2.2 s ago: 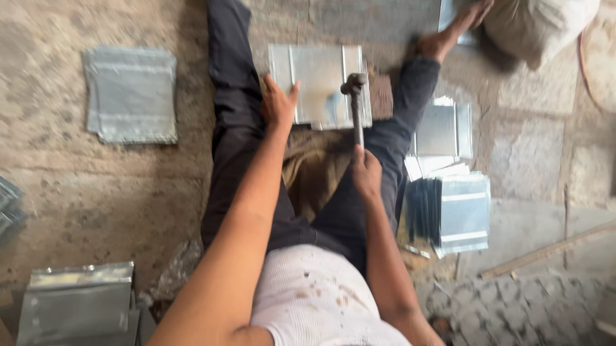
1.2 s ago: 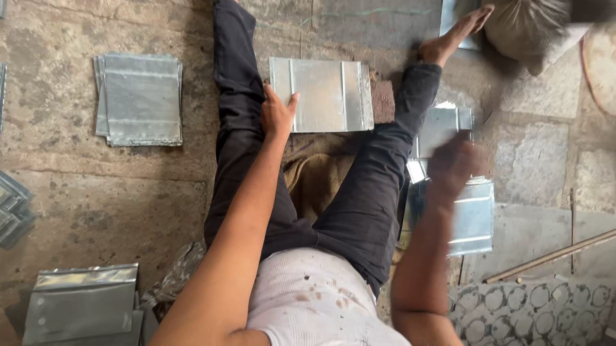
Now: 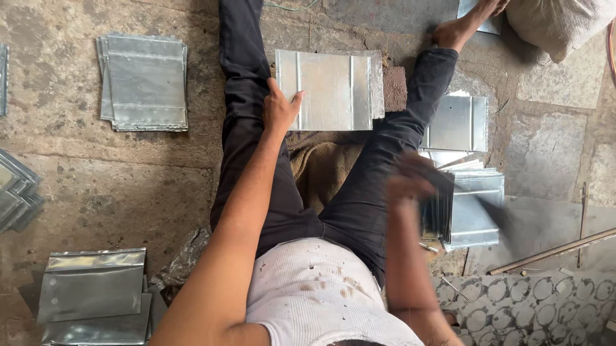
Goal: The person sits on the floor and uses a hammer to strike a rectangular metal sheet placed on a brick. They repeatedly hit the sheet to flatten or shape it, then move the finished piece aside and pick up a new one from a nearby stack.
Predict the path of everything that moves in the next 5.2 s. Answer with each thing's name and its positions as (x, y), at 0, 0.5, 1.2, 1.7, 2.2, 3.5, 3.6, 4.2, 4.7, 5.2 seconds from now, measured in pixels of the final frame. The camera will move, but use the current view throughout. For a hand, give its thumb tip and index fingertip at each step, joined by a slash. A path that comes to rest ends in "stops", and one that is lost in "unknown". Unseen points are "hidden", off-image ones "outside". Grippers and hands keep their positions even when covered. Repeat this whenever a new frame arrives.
ball-peen hammer: (467, 197) (584, 202) (446, 79) (372, 114) (597, 223) (572, 129) (585, 147) (483, 78) (375, 89) (372, 92)
right hand: (421, 159)/(411, 155) (543, 213)/(556, 202) (432, 153)/(416, 155) (367, 144)/(365, 153) (572, 250)/(545, 212) (533, 153)/(518, 132) (565, 170)/(553, 133) (452, 132)/(434, 131) (375, 120)/(369, 130) (376, 122)/(369, 131)

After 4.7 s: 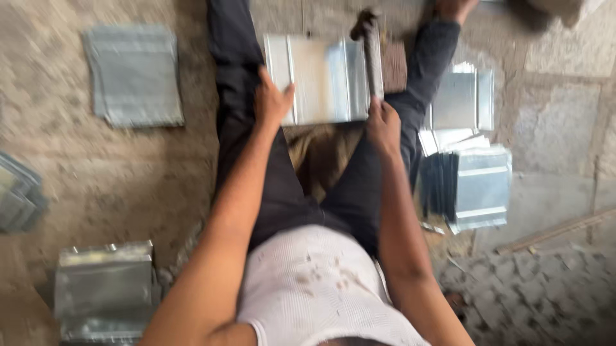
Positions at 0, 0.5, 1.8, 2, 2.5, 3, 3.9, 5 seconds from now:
ball-peen hammer: (373, 65) (369, 69) (389, 106) (388, 103) (444, 111) (377, 83) (390, 71) (383, 120)
ribbed rectangular metal sheet: (317, 80) (315, 81) (319, 42) (312, 52) (311, 40) (309, 45) (314, 46) (329, 57)
left hand: (291, 79)/(263, 66) (292, 83)/(266, 76) (285, 58)/(269, 57) (282, 79)/(268, 78) (287, 41)/(255, 24) (288, 45)/(259, 26) (288, 44)/(256, 25) (289, 61)/(271, 55)
right hand: (375, 98)/(370, 110) (375, 100)/(369, 111) (383, 122)/(373, 132) (383, 121)/(372, 126) (417, 138)/(413, 135) (381, 104)/(380, 109) (372, 93)/(373, 93) (372, 126)/(375, 135)

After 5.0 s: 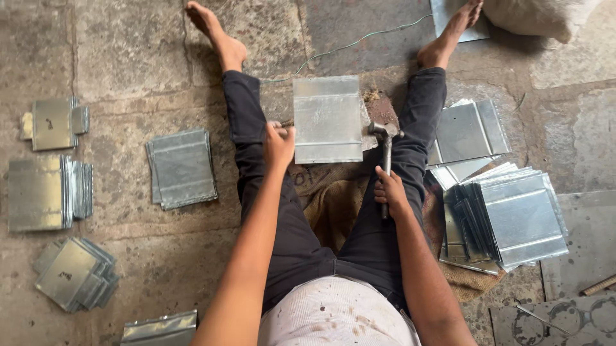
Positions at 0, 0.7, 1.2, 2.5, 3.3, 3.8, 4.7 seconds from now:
ball-peen hammer: (387, 161) (390, 158) (381, 148) (338, 138) (346, 172) (363, 163) (391, 101)
ribbed rectangular metal sheet: (327, 119) (322, 118) (332, 126) (349, 119) (337, 126) (304, 121) (314, 135)
left hand: (294, 129)/(280, 128) (308, 140)/(303, 147) (290, 130)/(283, 131) (313, 137)/(312, 144) (316, 140)/(303, 137) (282, 135)/(269, 128) (290, 147)/(274, 138)
right hand: (377, 168)/(383, 176) (376, 168)/(382, 174) (377, 170)/(381, 168) (349, 159)/(355, 145) (352, 193)/(361, 193) (363, 184)/(365, 196) (390, 137)/(385, 151)

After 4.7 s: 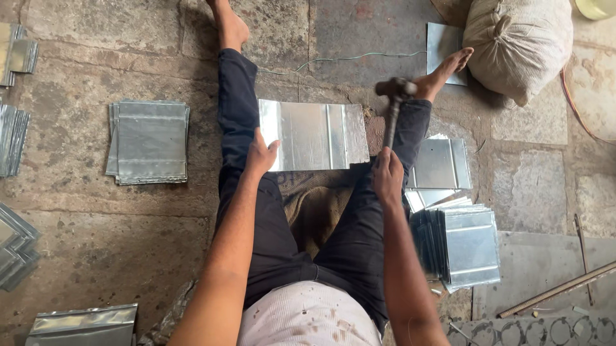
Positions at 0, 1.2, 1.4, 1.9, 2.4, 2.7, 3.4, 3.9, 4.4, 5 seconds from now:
ball-peen hammer: (392, 120) (386, 143) (364, 151) (387, 146) (369, 166) (384, 158) (368, 174) (394, 165) (390, 170) (579, 237)
ribbed rectangular metal sheet: (304, 136) (303, 130) (301, 130) (302, 125) (303, 126) (302, 119) (315, 115) stops
left hand: (277, 142)/(262, 129) (276, 136)/(264, 125) (275, 135)/(262, 123) (274, 132)/(262, 122) (274, 132)/(263, 121) (279, 129)/(264, 119) (294, 119)/(271, 106) (293, 119)/(272, 107) stops
right hand: (385, 153)/(375, 165) (380, 173)/(373, 184) (370, 171)/(367, 183) (382, 176)/(375, 189) (368, 184)/(366, 193) (379, 182)/(371, 195) (361, 198)/(357, 207) (391, 200)/(378, 209) (383, 196)/(381, 195) (531, 220)/(514, 210)

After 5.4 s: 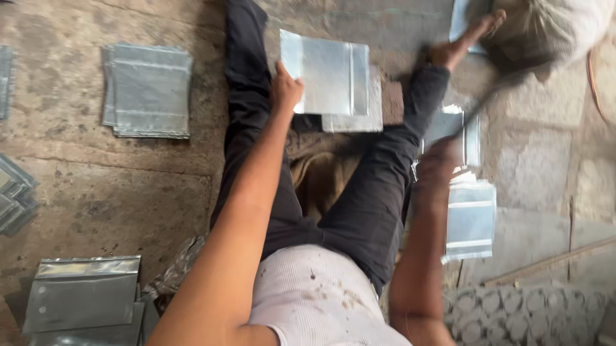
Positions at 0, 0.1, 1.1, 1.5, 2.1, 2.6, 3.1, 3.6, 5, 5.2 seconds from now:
ball-peen hammer: (481, 104) (569, 154) (550, 249) (469, 99) (377, 134) (525, 250) (550, 180) (378, 128) (372, 127) (412, 106)
ribbed rectangular metal sheet: (324, 75) (323, 81) (324, 87) (322, 86) (323, 97) (322, 98) (321, 100) (324, 103) (319, 109) (318, 111)
left hand: (300, 81)/(281, 67) (299, 81)/(280, 67) (297, 88)/(280, 78) (297, 92)/(278, 76) (297, 97)/(278, 81) (295, 100)/(279, 88) (294, 102)/(277, 87) (296, 103)/(278, 87) (291, 114)/(273, 100) (292, 114)/(277, 104)
right hand: (442, 154)/(435, 148) (528, 160)/(524, 148) (482, 194)/(482, 169) (448, 163)/(435, 161) (382, 163)/(372, 174) (459, 209)/(464, 192) (519, 196)/(500, 173) (382, 161)/(372, 172) (383, 161)/(379, 161) (412, 162)/(393, 168)

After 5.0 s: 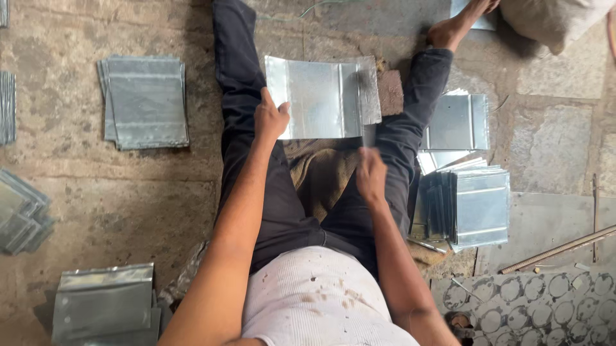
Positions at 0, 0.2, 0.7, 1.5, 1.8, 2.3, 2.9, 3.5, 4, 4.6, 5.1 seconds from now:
ball-peen hammer: (368, 115) (409, 91) (416, 139) (359, 107) (431, 78) (367, 102) (544, 182) (407, 88) (429, 88) (492, 105) (397, 73)
left hand: (286, 105)/(266, 92) (286, 106)/(269, 96) (288, 111)/(273, 103) (288, 105)/(269, 91) (289, 112)/(273, 100) (290, 112)/(273, 100) (291, 110)/(276, 101) (292, 107)/(277, 97) (292, 102)/(277, 91) (288, 100)/(271, 84) (289, 101)/(267, 79)
right hand: (380, 151)/(377, 151) (410, 151)/(392, 157) (386, 155)/(382, 156) (369, 140)/(364, 147) (432, 138)/(417, 145) (382, 136)/(377, 140) (485, 161)/(467, 132) (388, 126)/(381, 134) (401, 131)/(389, 133) (464, 138)/(461, 112) (388, 116)/(400, 90)

